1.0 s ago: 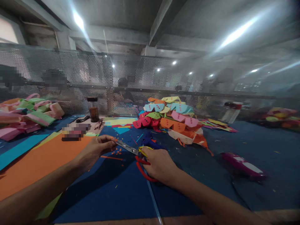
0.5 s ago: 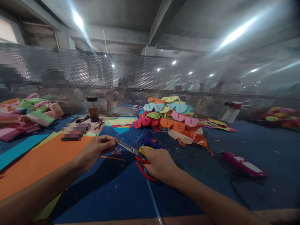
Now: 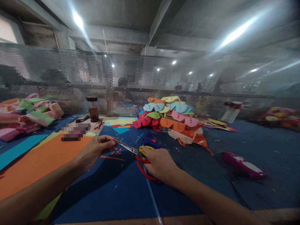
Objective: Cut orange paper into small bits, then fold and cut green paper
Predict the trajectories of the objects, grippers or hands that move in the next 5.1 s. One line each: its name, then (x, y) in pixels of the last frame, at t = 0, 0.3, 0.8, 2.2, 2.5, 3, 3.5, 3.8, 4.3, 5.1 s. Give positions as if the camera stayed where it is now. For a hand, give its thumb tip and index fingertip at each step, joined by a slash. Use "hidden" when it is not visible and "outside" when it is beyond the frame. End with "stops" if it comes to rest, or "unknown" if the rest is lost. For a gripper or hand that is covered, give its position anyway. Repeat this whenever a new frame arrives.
left hand: (116, 142)/(115, 142) (116, 142)/(115, 142) (116, 140)/(116, 143) (116, 141)/(116, 142) (117, 141)/(115, 143) (117, 141)/(116, 143) (117, 141)/(115, 142) (117, 141)/(115, 142) (117, 140)/(116, 142) (111, 149)/(111, 150)

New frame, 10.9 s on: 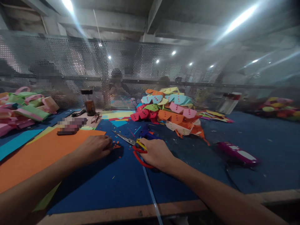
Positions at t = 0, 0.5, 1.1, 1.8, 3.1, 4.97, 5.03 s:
red and yellow handled scissors: (135, 144) (136, 144) (135, 144) (129, 127) (116, 129) stops
right hand: (139, 149)/(141, 147) (138, 149)/(141, 147) (138, 149)/(141, 146) (123, 135)/(130, 144) (115, 137)/(116, 138) (116, 129)/(116, 133) (115, 134)/(115, 135)

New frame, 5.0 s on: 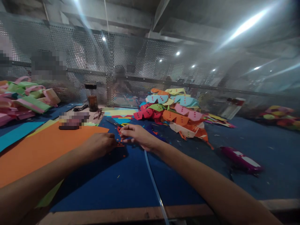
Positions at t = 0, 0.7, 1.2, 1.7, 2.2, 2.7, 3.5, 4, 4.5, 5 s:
thin orange paper strip: (119, 146) (119, 146) (119, 146) (117, 146) (113, 146) (110, 146) stops
left hand: (116, 144)/(115, 148) (114, 144)/(115, 147) (114, 143)/(114, 147) (114, 145)/(114, 148) (113, 143)/(112, 149) (114, 143)/(115, 145) (114, 144)/(116, 146) (109, 142)/(114, 145) (98, 144)/(103, 145) (96, 144)/(100, 146)
right hand: (121, 132)/(121, 134) (125, 145)/(124, 144) (126, 146)/(123, 145) (124, 144)/(124, 144) (124, 145)/(122, 144) (125, 135)/(123, 136) (123, 131)/(123, 132) (124, 128)/(123, 129) (121, 131)/(121, 133) (119, 133)/(119, 134)

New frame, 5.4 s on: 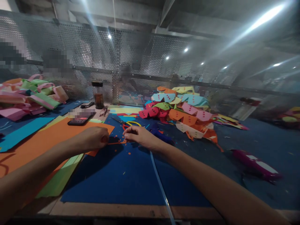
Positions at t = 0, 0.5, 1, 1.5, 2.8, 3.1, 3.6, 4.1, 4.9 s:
red and yellow handled scissors: (127, 124) (127, 124) (126, 124) (126, 123) (146, 156) (144, 155) (142, 153) (141, 149) (152, 123)
thin orange paper strip: (116, 143) (116, 143) (116, 143) (116, 143) (116, 143) (116, 143) (116, 143) (117, 139) (127, 135)
left hand: (102, 142)/(105, 143) (104, 143)/(105, 144) (103, 141)/(105, 143) (102, 141)/(106, 143) (104, 142)/(106, 142) (104, 142)/(105, 143) (105, 142)/(106, 143) (114, 143)/(112, 141) (125, 138)/(124, 142)
right hand: (124, 136)/(124, 136) (136, 120)/(135, 120) (130, 128)/(134, 129) (132, 127)/(135, 126) (155, 161)/(155, 157) (153, 161)/(154, 157) (151, 159)/(152, 155) (149, 155)/(151, 151) (136, 131)/(141, 132)

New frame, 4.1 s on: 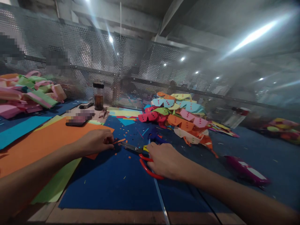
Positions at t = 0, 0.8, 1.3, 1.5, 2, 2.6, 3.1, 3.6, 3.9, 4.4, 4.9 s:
red and yellow handled scissors: (143, 153) (151, 128) (152, 129) (148, 132) (149, 136) (146, 142) (146, 143) stops
thin orange paper strip: (118, 142) (128, 138) (136, 144) (133, 147) (128, 136) (124, 130) stops
left hand: (114, 145)/(111, 144) (126, 142)/(124, 145) (136, 147)/(136, 146) (137, 143)/(133, 146) (131, 135)/(129, 138) (126, 131)/(124, 133) (126, 133)/(126, 133) (128, 134)/(127, 137) stops
right hand: (148, 159)/(150, 155) (139, 135)/(143, 135) (138, 137)/(143, 136) (136, 140)/(140, 139) (150, 142)/(149, 139) (148, 148)/(150, 145) (146, 150)/(149, 147) (147, 150)/(149, 149) (148, 151)/(151, 151) stops

